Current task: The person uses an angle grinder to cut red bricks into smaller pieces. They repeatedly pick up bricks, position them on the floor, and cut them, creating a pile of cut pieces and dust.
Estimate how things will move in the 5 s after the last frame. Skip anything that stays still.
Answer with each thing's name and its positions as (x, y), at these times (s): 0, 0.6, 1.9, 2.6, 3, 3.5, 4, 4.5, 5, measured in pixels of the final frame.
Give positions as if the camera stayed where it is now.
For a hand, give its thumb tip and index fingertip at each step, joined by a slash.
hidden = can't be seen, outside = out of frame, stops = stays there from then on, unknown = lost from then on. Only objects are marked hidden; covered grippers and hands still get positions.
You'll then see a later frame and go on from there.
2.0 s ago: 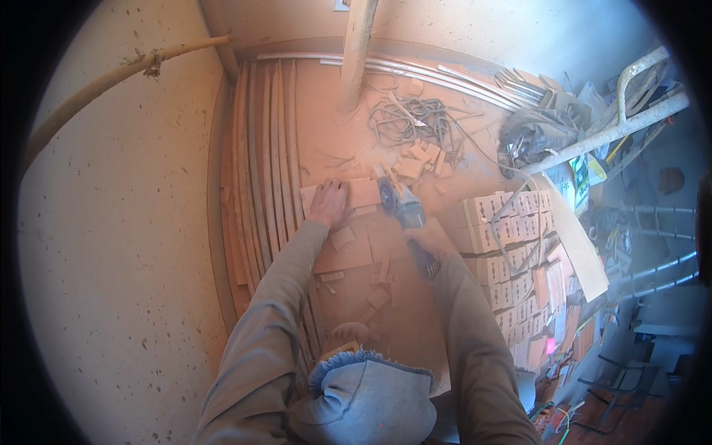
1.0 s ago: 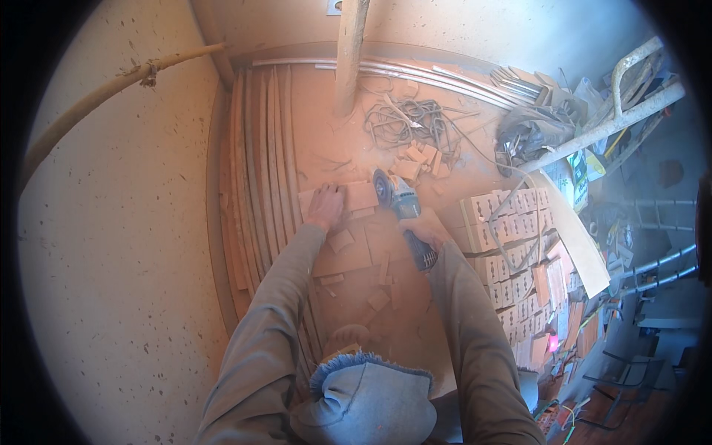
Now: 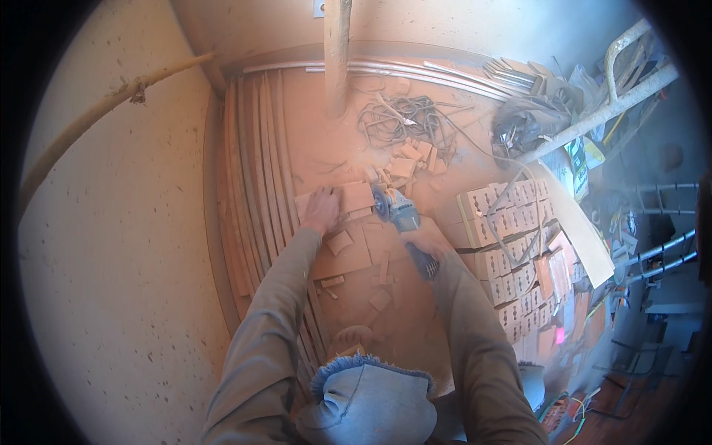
blue angle grinder: (404, 217) (399, 209) (401, 219) (403, 228) (380, 274) (387, 280) (397, 230) (407, 242) (419, 244)
short pinkish brick tile: hidden hidden hidden (564, 249) (564, 249) (557, 241) (550, 172) (320, 179) (341, 197)
left hand: (343, 215)/(336, 192) (342, 216)/(335, 192) (331, 215)/(330, 193) (461, 200)/(482, 173) (535, 231)/(556, 222) (533, 229)/(549, 215) (507, 170)/(519, 144) (303, 199)/(294, 176) (324, 216)/(323, 190)
right hand: (403, 237)/(405, 230) (397, 229)/(400, 222) (393, 238)/(396, 232) (392, 243)/(399, 235) (384, 244)/(390, 234) (395, 253)/(399, 240) (389, 248)/(394, 238) (397, 259)/(399, 253) (409, 260)/(411, 254)

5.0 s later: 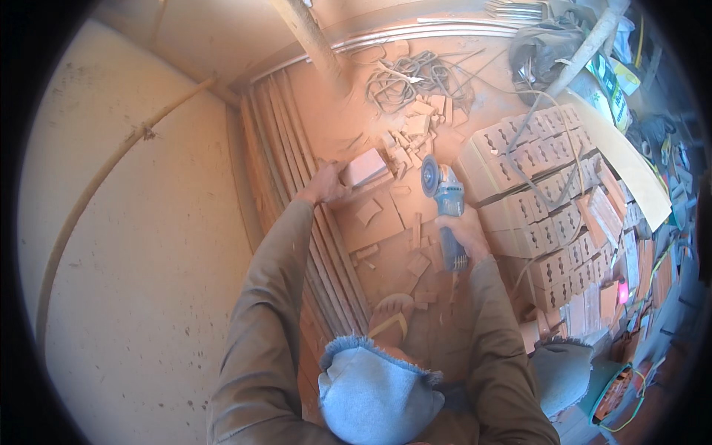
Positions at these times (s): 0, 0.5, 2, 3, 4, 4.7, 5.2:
blue angle grinder: (448, 200) (447, 203) (450, 204) (449, 203) (439, 204) (417, 252) (445, 202)
short pinkish brick tile: (363, 168) (367, 170) (363, 170) (365, 168) hidden hidden (290, 222)
long pale grooved brick tile: (605, 215) (605, 215) (605, 215) (605, 215) (605, 215) (619, 224) (362, 73)
left hand: (352, 190)/(348, 165) (352, 189)/(351, 170) (352, 192)/(345, 171) (362, 188)/(347, 161) (454, 148)/(444, 102) (587, 217)/(590, 189) (343, 99)/(323, 99)
right hand: (440, 219)/(442, 212) (439, 222)/(442, 215) (441, 222)/(443, 215) (441, 224)/(444, 216) (426, 221)/(432, 210) (417, 221)/(423, 209) (435, 222)/(438, 215)

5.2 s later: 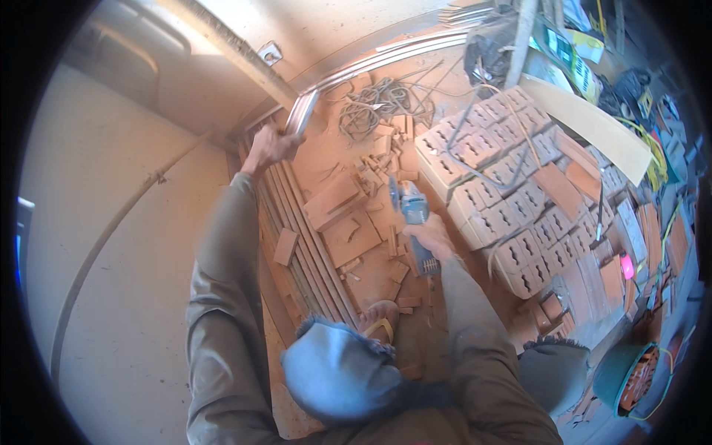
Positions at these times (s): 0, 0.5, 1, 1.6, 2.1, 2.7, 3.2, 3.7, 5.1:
blue angle grinder: (415, 210) (427, 209) (429, 212) (438, 211) (429, 213) (427, 214) (427, 215) (426, 212) (399, 190)
orange brick tile: (337, 194) (337, 194) (337, 194) (357, 192) (318, 204) (318, 200) (321, 200) (345, 195) (342, 199)
long pale grooved brick tile: (299, 116) (295, 204) (291, 200) (269, 190) (269, 190) (269, 190) (291, 187) (319, 186) (322, 191)
left hand: (304, 138)/(292, 140) (304, 207)/(313, 211) (320, 207)/(318, 210) (364, 207)/(349, 190) (329, 215)/(309, 206) (325, 216)/(313, 209) (326, 218)/(317, 210) (345, 214)/(333, 196) (344, 219)/(331, 203)
right hand: (407, 230)/(412, 224) (420, 228)/(425, 220) (425, 229)/(429, 222) (431, 230)/(435, 220) (424, 233)/(426, 222) (420, 233)/(424, 224) (420, 234)/(423, 226) (420, 232)/(424, 223) (398, 209)/(403, 200)

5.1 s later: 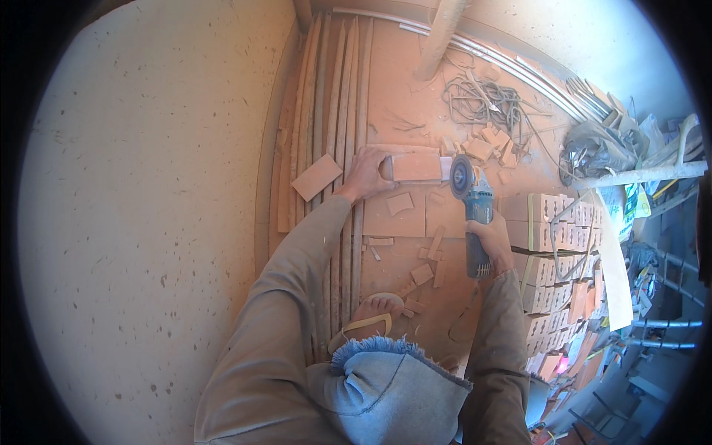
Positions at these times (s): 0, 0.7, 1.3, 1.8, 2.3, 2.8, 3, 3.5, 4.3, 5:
blue angle grinder: (478, 206) (472, 203) (469, 202) (468, 200) (465, 187) (472, 217) (477, 220) (471, 215) (466, 208) (466, 201)
orange brick tile: (415, 167) (414, 166) (414, 166) (413, 166) (414, 167) (412, 166) (378, 148) (327, 144) stops
long pale grooved brick tile: (444, 168) (433, 176) (425, 182) (423, 181) (434, 174) (443, 167) (420, 169) stops
left hand: (395, 184)/(390, 156) (398, 182)/(396, 151) (399, 181)/(398, 152) (399, 181)/(398, 152) (399, 182)/(398, 152) (397, 179)/(395, 151) (369, 165)/(360, 140) (336, 166)/(318, 143) (406, 182)/(403, 160) (405, 182)/(403, 159)
right hand: (469, 223)/(472, 214) (465, 221)/(467, 209) (462, 220)/(465, 209) (461, 219)/(463, 208) (459, 205)/(461, 195) (463, 237)/(467, 225) (466, 240)/(469, 229) (460, 233)/(463, 223) (458, 228)/(461, 220) (457, 218)/(461, 207)

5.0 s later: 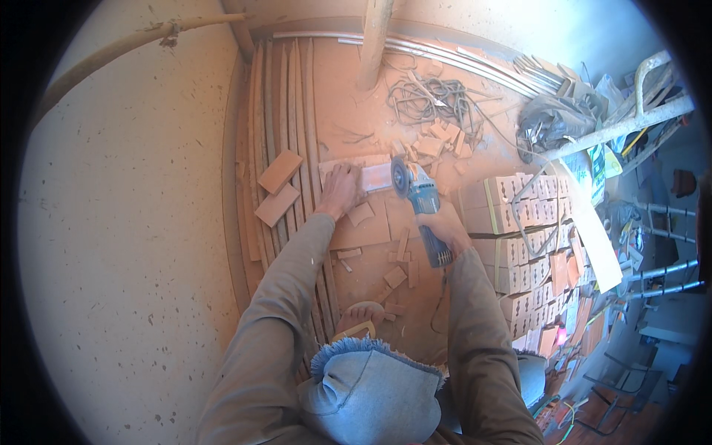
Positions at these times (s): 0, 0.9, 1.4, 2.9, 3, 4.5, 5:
blue angle grinder: (424, 199) (419, 182) (424, 201) (421, 181) (421, 181) (422, 189) (420, 181)
right hand: (417, 217)/(420, 206) (413, 202)/(418, 195) (420, 221)/(423, 213) (415, 202)/(420, 195) (415, 201)/(420, 195) (416, 209)/(419, 202) (413, 200)/(418, 194)

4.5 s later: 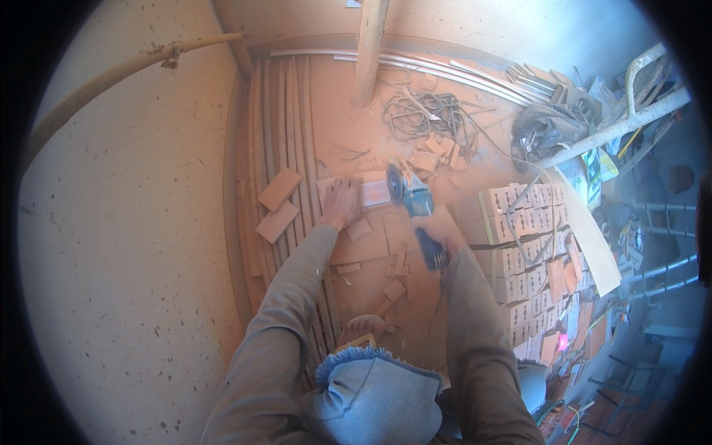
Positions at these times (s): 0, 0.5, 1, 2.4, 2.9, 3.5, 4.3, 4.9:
blue angle grinder: (418, 204) (416, 195) (418, 207) (416, 196) (424, 224) (429, 235) (425, 231) (424, 219)
right hand: (413, 223)/(416, 217) (410, 214)/(414, 209) (414, 227)/(417, 219) (410, 215)/(415, 209) (420, 244)/(423, 235) (422, 256)/(426, 246) (420, 250)/(424, 242) (420, 239)/(423, 234)

